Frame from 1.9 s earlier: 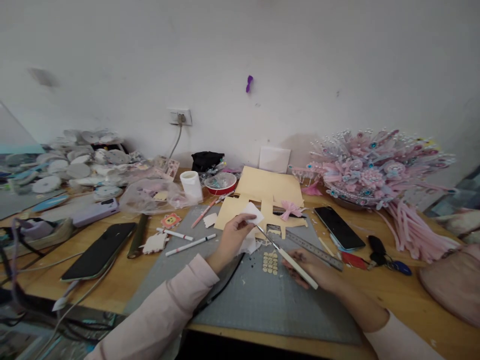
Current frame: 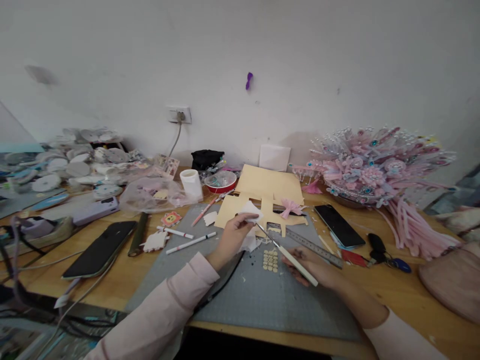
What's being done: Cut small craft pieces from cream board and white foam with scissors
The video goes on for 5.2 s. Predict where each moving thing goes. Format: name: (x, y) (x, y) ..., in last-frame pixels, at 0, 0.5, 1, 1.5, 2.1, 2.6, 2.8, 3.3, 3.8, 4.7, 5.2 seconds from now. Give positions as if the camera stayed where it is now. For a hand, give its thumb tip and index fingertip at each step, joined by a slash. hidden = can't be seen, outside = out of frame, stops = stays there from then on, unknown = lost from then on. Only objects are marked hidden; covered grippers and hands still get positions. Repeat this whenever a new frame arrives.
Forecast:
white-handled scissors: (286, 253) (285, 252) (288, 253) (286, 254) (285, 254) (285, 254) (284, 253) (283, 253) (289, 253) (293, 237) (284, 239)
right hand: (280, 260)/(286, 265) (278, 259)/(288, 267) (281, 259)/(290, 264) (278, 260)/(288, 265) (279, 258)/(288, 265) (278, 260)/(288, 266) (278, 260)/(287, 266) (277, 260)/(287, 267) (280, 258)/(290, 263) (299, 238)/(283, 252) (299, 242)/(279, 256)

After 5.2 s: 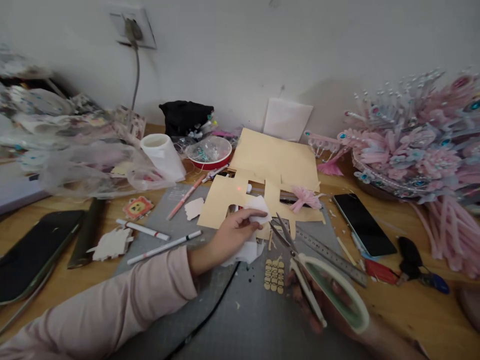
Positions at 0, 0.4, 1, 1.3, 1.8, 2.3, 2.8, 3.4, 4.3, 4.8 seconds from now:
white-handled scissors: (301, 264) (295, 272) (293, 280) stops
right hand: (332, 285)/(290, 286) (310, 290)/(284, 299) (292, 297)/(279, 299) (293, 299)/(280, 298) (290, 306)/(279, 302) (289, 308)/(280, 303) (288, 306)/(279, 301) (289, 304)/(281, 300) (288, 305)/(284, 301) (287, 304)/(284, 302)

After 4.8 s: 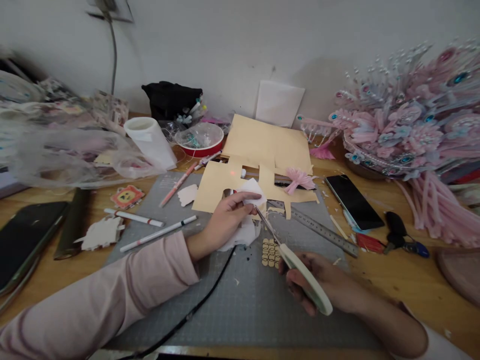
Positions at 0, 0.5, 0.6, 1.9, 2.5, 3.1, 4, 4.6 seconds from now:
right hand: (285, 274)/(282, 275) (289, 269)/(289, 277) (297, 267)/(290, 275) (286, 265)/(287, 273) (283, 265)/(291, 279) (296, 257)/(291, 271) (286, 264)/(287, 271) (288, 263)/(286, 268)

